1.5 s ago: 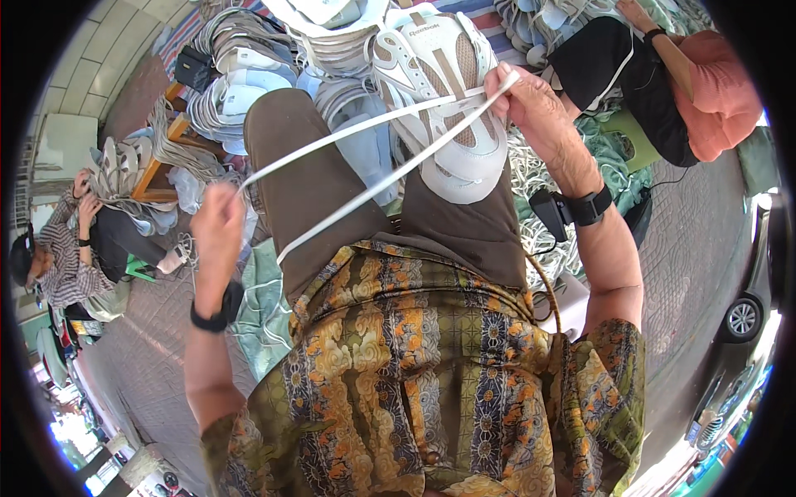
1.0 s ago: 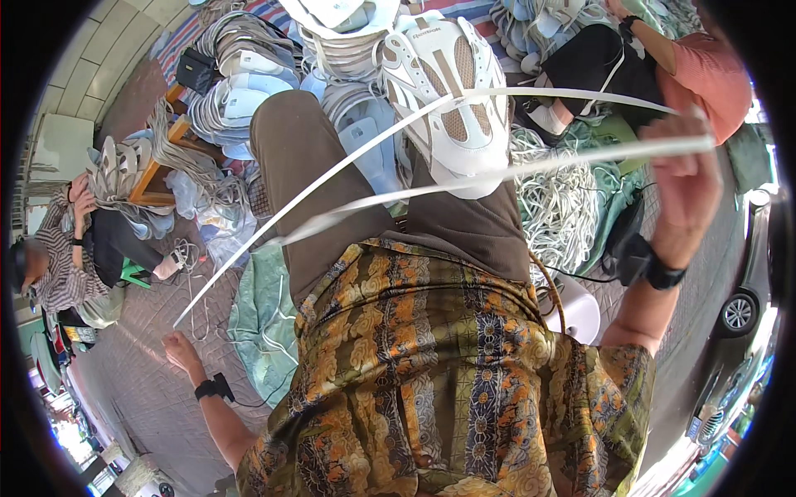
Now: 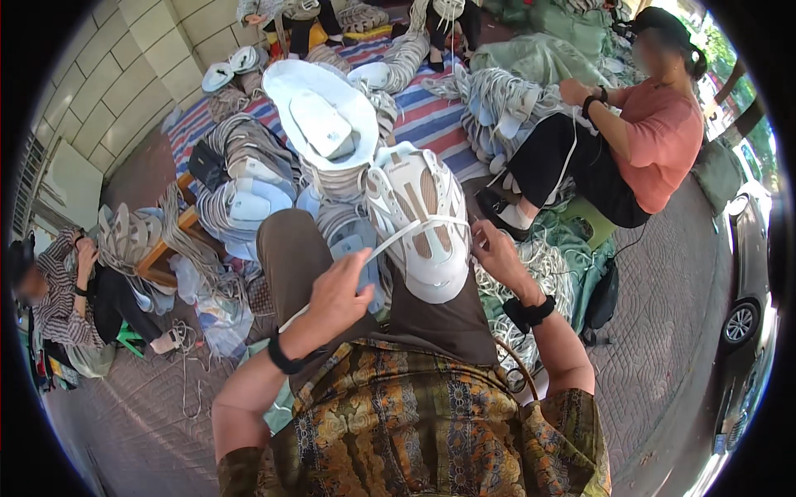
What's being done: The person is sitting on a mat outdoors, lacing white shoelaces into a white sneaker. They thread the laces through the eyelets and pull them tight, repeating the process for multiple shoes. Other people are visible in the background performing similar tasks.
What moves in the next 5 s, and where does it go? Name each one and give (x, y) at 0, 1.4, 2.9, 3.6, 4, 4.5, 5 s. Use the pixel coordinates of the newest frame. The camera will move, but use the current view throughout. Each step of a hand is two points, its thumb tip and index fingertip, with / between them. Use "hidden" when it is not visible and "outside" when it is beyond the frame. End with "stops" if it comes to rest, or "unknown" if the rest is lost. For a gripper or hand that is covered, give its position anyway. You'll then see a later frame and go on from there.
flat white shoelace: (425, 220) (428, 217) (407, 214) (431, 217) (424, 225) stops
left hand: (370, 285)/(368, 254) (198, 337)/(195, 337) (199, 338)/(195, 332) (213, 311)/(209, 296) (378, 229)/(380, 224) (390, 226)/(393, 219) (396, 229)/(398, 222)
right hand: (476, 245)/(476, 231) (625, 288)/(624, 282) (651, 391)/(649, 391) (566, 256)/(564, 247) (457, 209)/(454, 205) (462, 215)/(460, 210) (459, 215)/(451, 206)

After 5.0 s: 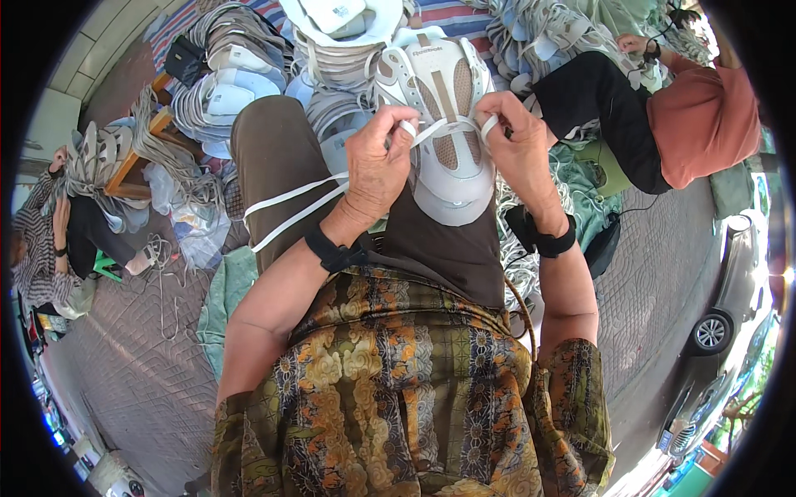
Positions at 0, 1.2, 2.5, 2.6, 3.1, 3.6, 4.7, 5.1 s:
white and beige sneaker upper: (443, 127) (450, 132) (446, 139) (446, 138) (455, 136) (458, 140) (443, 138) (439, 149)
flat white shoelace: (446, 125) (454, 128) (429, 153) (431, 150) (444, 145) (446, 140) (433, 132) (418, 144)
left hand: (410, 125)/(413, 117) (434, 117)/(434, 98) (424, 150)/(431, 136) (427, 148)/(431, 135) (434, 135)/(429, 135) (440, 129)/(440, 130) (426, 113)/(429, 109) (419, 120)/(415, 117)
right hand: (489, 123)/(482, 110) (496, 105)/(487, 94) (481, 132)/(478, 126) (475, 129)/(476, 124) (485, 126)/(488, 122) (462, 116)/(471, 106) (440, 88)/(440, 84) (440, 98)/(437, 96)

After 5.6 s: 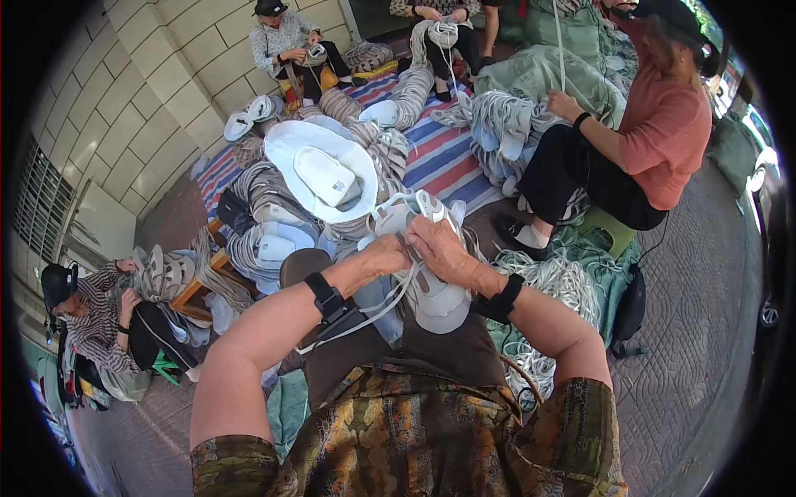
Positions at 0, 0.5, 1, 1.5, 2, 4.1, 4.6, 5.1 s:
flat white shoelace: (412, 272) (411, 273) (413, 271) (412, 271) (413, 271) (424, 257) (385, 279) (421, 253)
left hand: (409, 265)/(403, 269) (405, 262)/(403, 265) (407, 262)/(402, 262) (400, 245)/(400, 247) (412, 220)/(410, 225) unknown
right hand: (412, 240)/(411, 240) (415, 239)/(414, 239) (415, 238)/(414, 238) (415, 238)/(415, 237) (423, 232)/(423, 228) (432, 206)/(427, 216) (324, 221)/(318, 219) (420, 216)/(428, 232)

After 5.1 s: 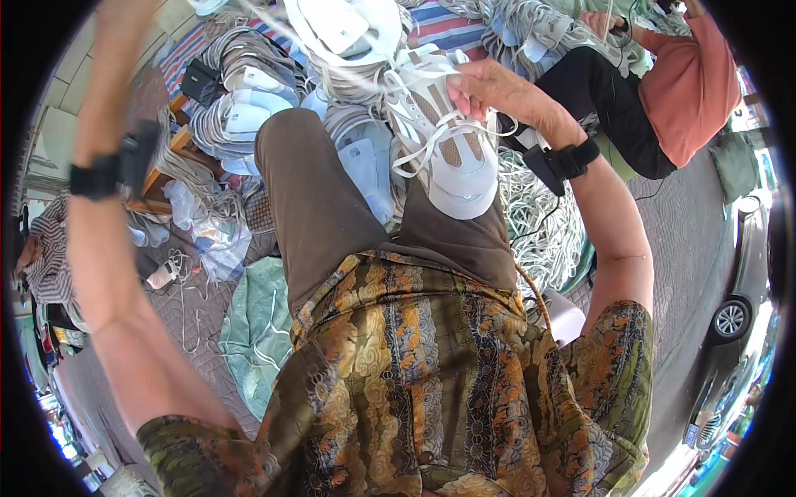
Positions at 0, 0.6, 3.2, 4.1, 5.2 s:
right hand: (458, 82)/(461, 103) (390, 2)/(389, 17) outside (452, 53)/(434, 63) (478, 107)/(477, 101)

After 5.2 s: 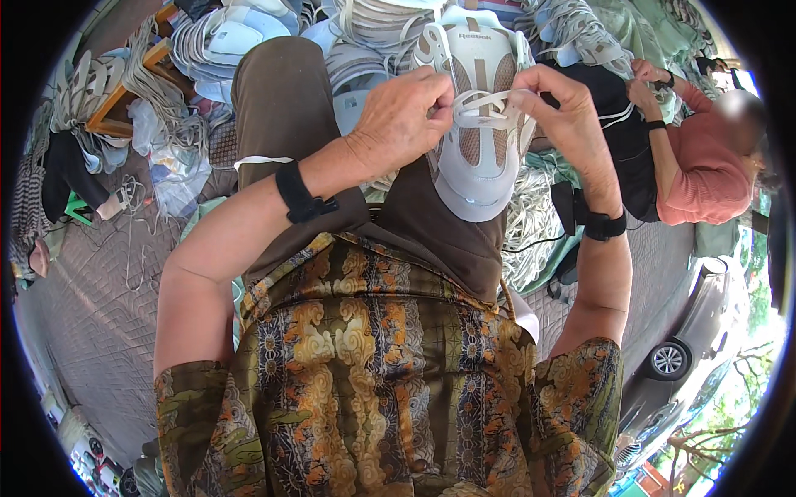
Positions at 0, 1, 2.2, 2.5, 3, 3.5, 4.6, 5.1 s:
left hand: (447, 112)/(453, 90) (457, 83)/(457, 77) (476, 96)/(465, 90) (476, 97)/(466, 95) (475, 95)/(465, 91) (473, 111)/(454, 123) (425, 40)/(413, 49) (453, 104)/(457, 89)
right hand: (518, 98)/(517, 90) (533, 106)/(532, 97) (517, 124)/(518, 118) (513, 144)/(515, 135) (521, 126)/(518, 115) (513, 132)/(520, 137) (519, 116)/(521, 107) (507, 112)/(506, 100)

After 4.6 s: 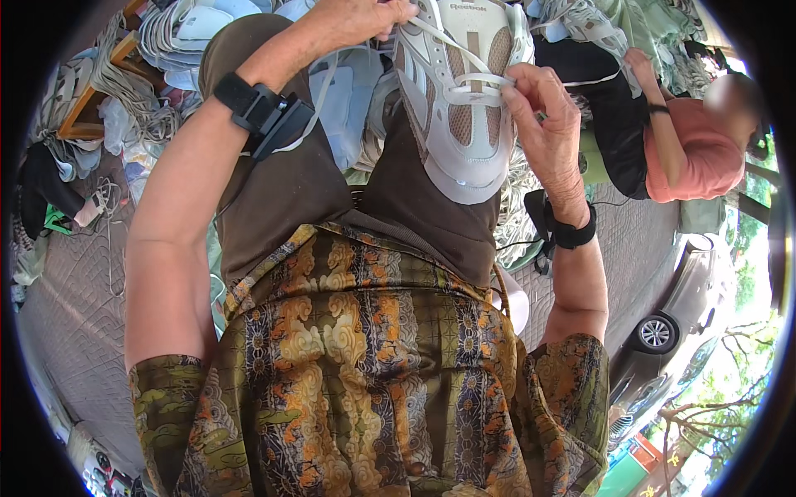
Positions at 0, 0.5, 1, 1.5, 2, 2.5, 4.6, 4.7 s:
flat white shoelace: (476, 84) (472, 85) (461, 55) (482, 84) (482, 85) (480, 89) (467, 58) (467, 57)
left hand: (409, 11)/(395, 20) (441, 78)/(446, 62) (440, 80)/(453, 59) (436, 83)/(460, 67) (432, 83)/(456, 63) unknown
right hand: (512, 91)/(514, 82) (500, 87)/(499, 74) (467, 96)/(470, 89) (500, 103)/(501, 95) (507, 87)/(508, 78) (509, 101)/(517, 92) (491, 86)/(488, 76) (487, 90)/(485, 80)

